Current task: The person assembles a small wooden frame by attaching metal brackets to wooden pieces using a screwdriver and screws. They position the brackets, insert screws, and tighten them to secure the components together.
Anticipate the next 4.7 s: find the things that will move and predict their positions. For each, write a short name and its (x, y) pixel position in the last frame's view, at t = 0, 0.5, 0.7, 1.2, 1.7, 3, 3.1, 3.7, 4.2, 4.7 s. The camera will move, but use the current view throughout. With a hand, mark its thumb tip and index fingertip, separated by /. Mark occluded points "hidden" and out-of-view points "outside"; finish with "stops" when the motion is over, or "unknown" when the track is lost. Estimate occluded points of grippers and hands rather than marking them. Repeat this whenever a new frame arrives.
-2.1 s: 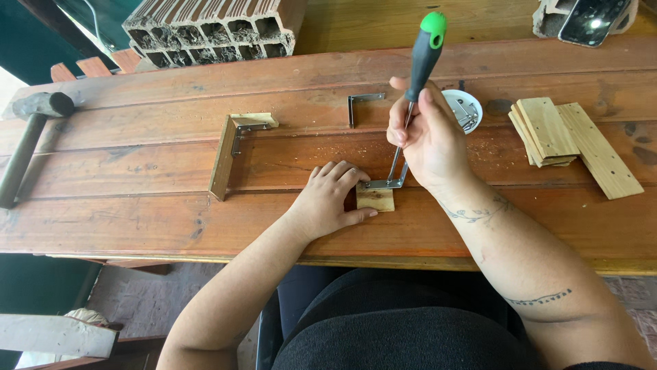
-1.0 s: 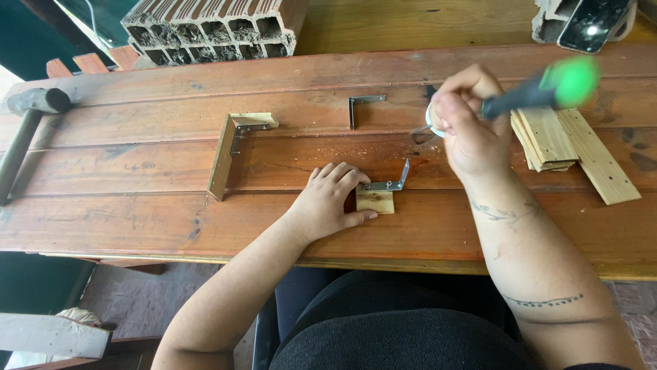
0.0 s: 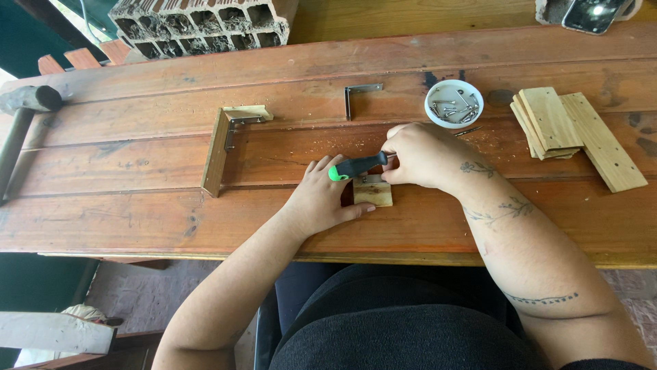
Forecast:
green and black screwdriver: (378, 159) (424, 88) (458, 82) (435, 95) (421, 95) (411, 98) (411, 95) (409, 82) (408, 89) (403, 97)
metal L-bracket: (375, 179) (391, 178) stops
right hand: (387, 173)/(398, 175) (403, 95)/(394, 95) (440, 87)/(420, 79) (418, 97)/(416, 89) (409, 102)/(410, 90) (412, 103)/(420, 89) (419, 97)/(416, 88) (415, 88)/(395, 70) (409, 93)/(417, 73) (414, 97)/(389, 80)

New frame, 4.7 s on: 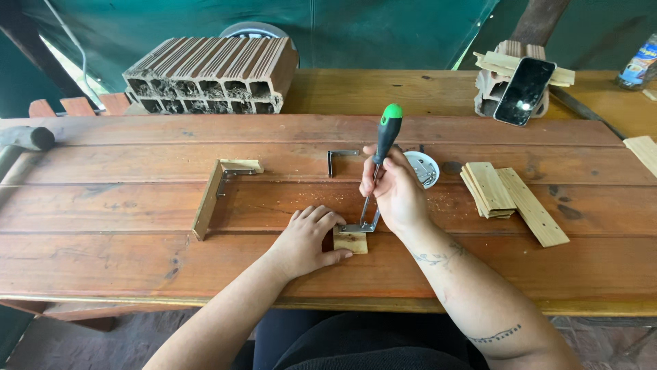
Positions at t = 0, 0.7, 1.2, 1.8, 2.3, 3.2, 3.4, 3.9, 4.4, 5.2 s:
green and black screwdriver: (378, 161) (403, 148) (378, 183) (378, 182) (378, 182) (378, 182) (378, 182) (378, 182) (378, 183) (355, 167)
metal L-bracket: (364, 228) (364, 228) (363, 229) (354, 229) (351, 229) (363, 229) (363, 230) (363, 230) (364, 229) (357, 230)
small silver screw: (362, 226) (362, 227) (362, 227) (361, 226) (360, 226) (383, 157) (397, 150) hidden hidden hidden
left hand: (347, 257)/(342, 225) (345, 259)/(341, 225) (344, 259)/(340, 226) (344, 260)/(340, 226) (345, 261)/(340, 226) (342, 260)/(340, 226) (347, 257)/(339, 227) (348, 258)/(341, 227) (342, 250)/(338, 223) (338, 236)/(337, 225)
right hand: (386, 162)/(367, 147) (401, 131)/(393, 135) (375, 184)/(376, 171) (365, 225)/(363, 224) (364, 225)/(361, 226) (388, 159)/(389, 150) (404, 150)/(403, 146) (412, 145)/(409, 144) (378, 189)/(381, 186) (351, 184)/(351, 173)

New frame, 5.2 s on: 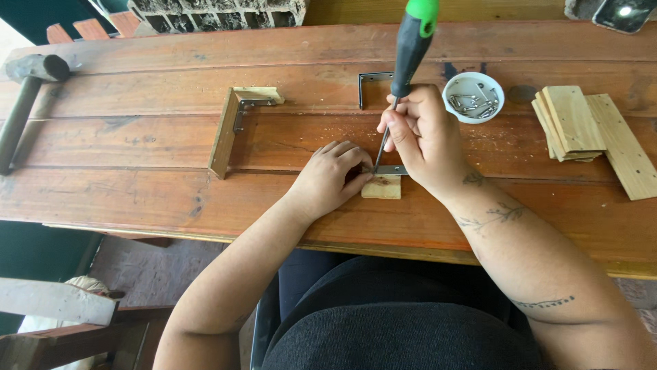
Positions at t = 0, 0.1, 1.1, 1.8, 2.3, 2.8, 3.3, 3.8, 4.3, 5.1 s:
green and black screwdriver: (398, 90) (400, 90) (384, 94) (377, 96) (362, 92) (389, 86) (392, 83) (391, 88) (377, 84) (398, 85)
small silver screw: (374, 171) (375, 170) (373, 169) (373, 168) (374, 168) (376, 167) (379, 165) (380, 166) (380, 162) (385, 163)
left hand: (372, 176)/(370, 164) (372, 177)/(371, 163) (376, 203)/(369, 167) (380, 167)/(377, 154) (377, 167)/(374, 163) (382, 200)/(374, 164) (383, 199)/(374, 157) (381, 200)/(378, 150) (387, 197)/(378, 155) (385, 203)/(380, 158)
right hand: (391, 114)/(392, 100) (390, 114)/(391, 102) (375, 119)/(381, 106) (376, 117)/(369, 111) (344, 112)/(362, 61) (369, 76)/(384, 41) (384, 62)/(371, 55) (395, 73)/(389, 51) (391, 76)/(361, 72) (405, 85)/(387, 74)

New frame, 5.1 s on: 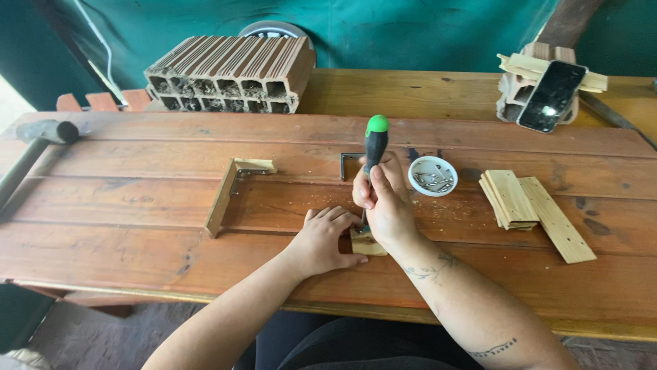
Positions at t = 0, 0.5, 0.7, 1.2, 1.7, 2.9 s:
left hand: (363, 266)/(358, 225) (365, 268)/(358, 223) (363, 267)/(357, 225) (368, 255)/(362, 224) (361, 240)/(360, 231) (363, 239)/(357, 227)
right hand: (376, 169)/(363, 159) (391, 160)/(362, 163) (381, 161)/(364, 159) (377, 166)/(361, 165) (372, 168)/(360, 167) (372, 171)/(355, 159)

